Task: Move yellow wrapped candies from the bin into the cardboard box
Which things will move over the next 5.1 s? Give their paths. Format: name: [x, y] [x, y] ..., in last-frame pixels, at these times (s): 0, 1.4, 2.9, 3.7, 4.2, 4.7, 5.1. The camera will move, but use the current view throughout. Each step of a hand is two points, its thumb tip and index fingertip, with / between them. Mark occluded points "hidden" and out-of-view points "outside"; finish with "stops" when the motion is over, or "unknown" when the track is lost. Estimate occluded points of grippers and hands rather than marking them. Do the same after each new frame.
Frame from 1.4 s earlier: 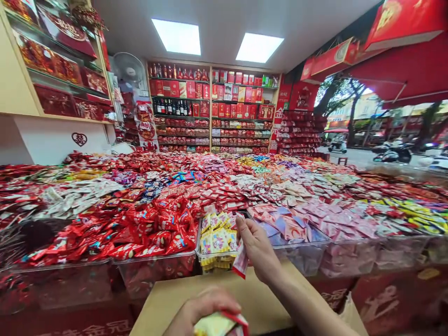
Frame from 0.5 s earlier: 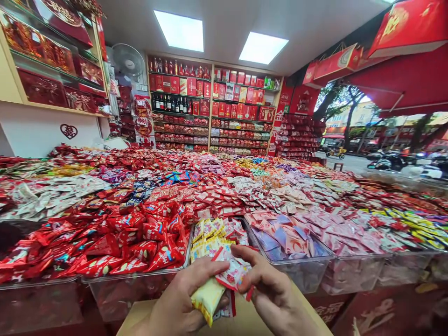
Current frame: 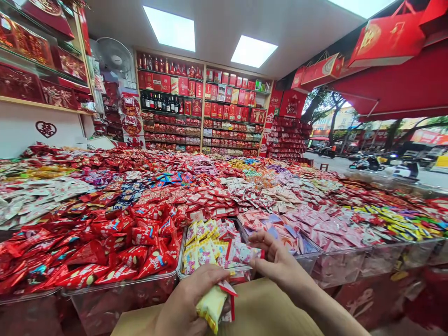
bunch of yellow and red-white candy packets: [216, 304] [205, 272] [210, 254] [214, 254] [218, 268] [232, 298] [238, 321]
yellow candy packet: hidden hidden hidden [212, 226] [224, 233] [238, 225] [226, 231]
left hand: [225, 306]/[237, 277] [216, 245]/[218, 243] [223, 238]/[221, 227] [220, 234]/[220, 234] [227, 243]/[226, 247] [235, 276]/[239, 271] [240, 299]/[247, 293]
right hand: [248, 261]/[245, 246] [222, 232]/[222, 243] [222, 230]/[222, 235] [222, 234]/[218, 233] [232, 221]/[234, 229] [243, 213]/[244, 220] [235, 218]/[235, 226]

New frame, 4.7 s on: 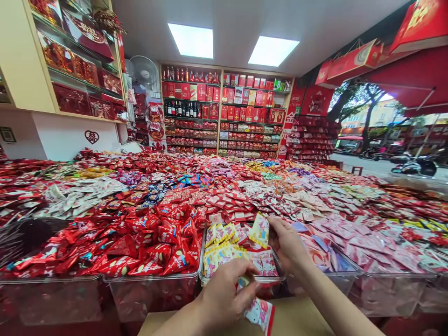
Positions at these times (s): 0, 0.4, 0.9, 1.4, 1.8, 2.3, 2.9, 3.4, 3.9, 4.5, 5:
bunch of yellow and red-white candy packets: [255, 308] [262, 334] outside outside outside outside outside [249, 315] [247, 313] outside outside
yellow candy packet: [260, 231] [248, 236] [242, 241] [241, 243] [242, 243] [239, 247] [238, 256] [240, 257] [237, 256] [229, 257] [214, 259]
left hand: [258, 285]/[262, 280] [264, 311]/[272, 305] [265, 314]/[272, 308] [265, 316]/[274, 311] [264, 317]/[274, 312] [263, 320]/[273, 315] [263, 320]/[274, 315] [263, 325]/[276, 316] [264, 326]/[277, 314] [262, 319]/[272, 313] [262, 317]/[274, 312]
right hand: [266, 219]/[266, 225] [257, 223]/[256, 231] [251, 230]/[253, 236] [249, 234]/[252, 242] [250, 237]/[257, 245] [249, 241]/[257, 249] [248, 250]/[250, 248] [250, 259]/[240, 254] [242, 267]/[238, 257] [233, 271]/[225, 258] [212, 262]/[214, 254]

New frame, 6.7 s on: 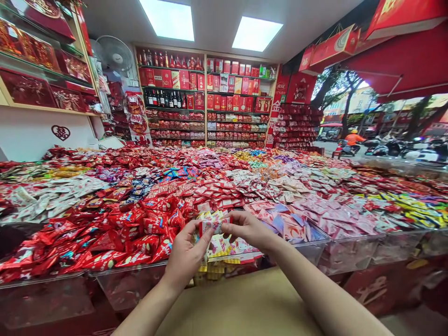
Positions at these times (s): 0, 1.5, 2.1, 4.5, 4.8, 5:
left hand: [214, 229]/[213, 226] [198, 222]/[189, 208] [195, 224]/[199, 209] unknown
right hand: [222, 227]/[222, 231] [232, 227]/[230, 220] [221, 227]/[227, 220] outside outside outside

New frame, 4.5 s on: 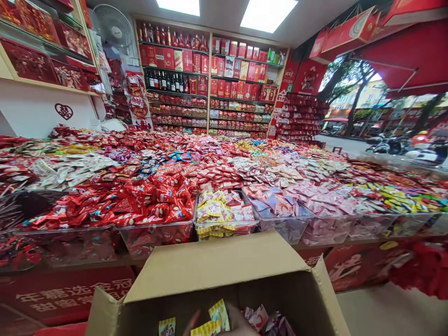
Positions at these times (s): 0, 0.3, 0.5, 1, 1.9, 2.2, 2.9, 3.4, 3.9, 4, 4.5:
bunch of yellow candy packets: [212, 321] outside [218, 321] [214, 190] [185, 176] [183, 177] [206, 182] [196, 177] [193, 178] [195, 179] [209, 180]
yellow candy packet: hidden outside [250, 300] [231, 196] [224, 189] [210, 191] hidden hidden hidden hidden hidden
yellow candy packet: hidden hidden hidden hidden hidden hidden [214, 186] [219, 183] [213, 194] [213, 195] hidden
right hand: outside/[203, 309] outside/[231, 325] [254, 291]/[243, 278] [227, 206]/[227, 194] [227, 187]/[230, 185] [213, 192]/[216, 188] [212, 187]/[214, 190] [225, 180]/[227, 182] [220, 194]/[219, 194] [220, 197]/[220, 197] [214, 184]/[212, 187]

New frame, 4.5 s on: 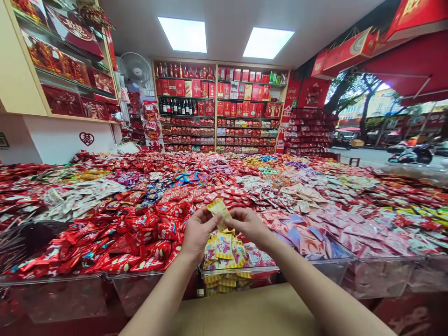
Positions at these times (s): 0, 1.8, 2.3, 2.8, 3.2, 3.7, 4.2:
bunch of yellow candy packets: [220, 214] [223, 227] [225, 231] hidden hidden hidden hidden
bunch of red and white candy packets: hidden hidden hidden hidden outside outside [234, 222]
left hand: [223, 216]/[217, 210] [214, 234]/[223, 223] outside unknown

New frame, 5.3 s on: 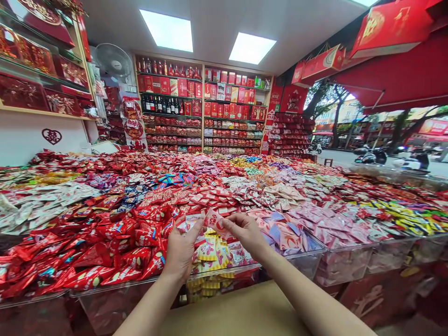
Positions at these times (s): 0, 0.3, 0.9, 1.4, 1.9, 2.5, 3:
bunch of red and white candy packets: [193, 224] [181, 226] [198, 234] [186, 230] [191, 235] stops
red and white candy packet: hidden hidden hidden [232, 210] [237, 225] [235, 225] [228, 231]
left hand: [205, 219]/[200, 216] [188, 213]/[189, 214] [206, 224]/[201, 219] [196, 219]/[192, 216] [195, 222]/[192, 220] [195, 221]/[193, 216] [195, 222]/[194, 216]
right hand: [223, 222]/[222, 225] [224, 221]/[223, 225] [223, 224]/[222, 224] [231, 216]/[232, 212] [245, 220]/[239, 221] [246, 222]/[239, 222] [229, 227]/[225, 228]

